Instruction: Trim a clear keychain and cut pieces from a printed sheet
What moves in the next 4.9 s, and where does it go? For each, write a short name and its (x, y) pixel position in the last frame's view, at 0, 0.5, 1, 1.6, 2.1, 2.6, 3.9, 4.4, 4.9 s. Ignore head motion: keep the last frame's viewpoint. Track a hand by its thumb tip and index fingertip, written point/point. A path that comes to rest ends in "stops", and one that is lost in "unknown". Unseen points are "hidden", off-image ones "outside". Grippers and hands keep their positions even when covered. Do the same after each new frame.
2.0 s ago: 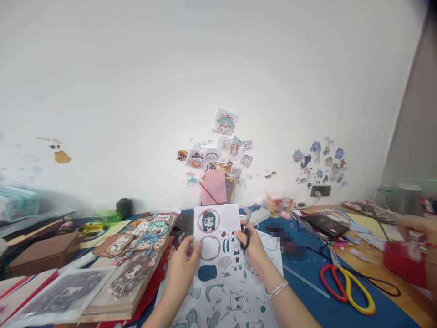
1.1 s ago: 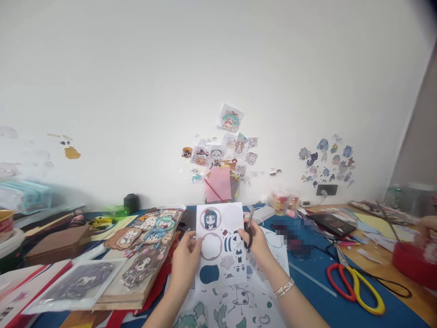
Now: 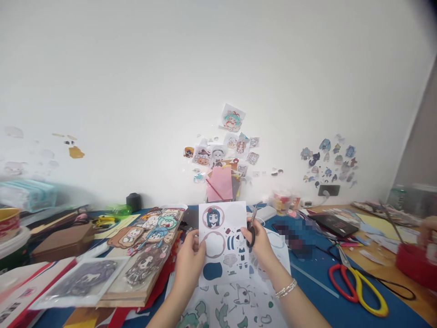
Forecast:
small black-handled scissors: (251, 229) (252, 229) (252, 229) (252, 229) (252, 228) (239, 239) (253, 230) stops
right hand: (240, 227)/(243, 222) (241, 227)/(243, 220) (241, 227)/(243, 220) (241, 227)/(243, 221) (242, 226)/(244, 222) (239, 237)/(233, 230) (244, 225)/(247, 224) stops

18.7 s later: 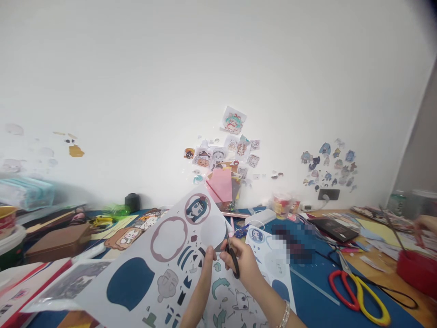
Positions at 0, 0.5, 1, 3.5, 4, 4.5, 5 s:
printed sheet with blue-haired girl and doll parts: hidden hidden (171, 263) hidden (175, 228) (178, 225) (178, 223)

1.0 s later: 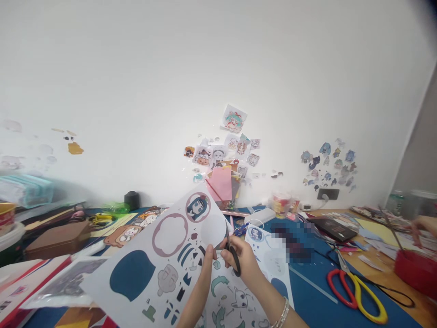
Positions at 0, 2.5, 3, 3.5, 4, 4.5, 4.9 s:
printed sheet with blue-haired girl and doll parts: (171, 261) hidden (175, 227) (177, 224) (178, 221) (180, 218) (181, 216)

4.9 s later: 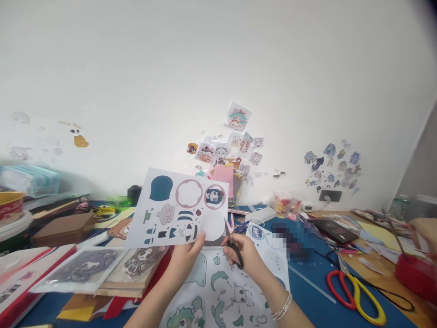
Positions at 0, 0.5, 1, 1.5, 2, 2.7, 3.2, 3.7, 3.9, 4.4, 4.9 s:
printed sheet with blue-haired girl and doll parts: (183, 210) (187, 210) (192, 207) (196, 206) (196, 206) (193, 205) (193, 204) (196, 204) (197, 204) (199, 203) (201, 204)
left hand: (204, 232)/(205, 237) (205, 232)/(206, 241) (208, 230)/(209, 241) (201, 226)/(201, 246) (201, 228)/(201, 248) (203, 228)/(204, 247) (205, 228)/(205, 249) (205, 227)/(204, 249) (205, 226)/(203, 249) (204, 226)/(201, 249) (204, 227)/(200, 248)

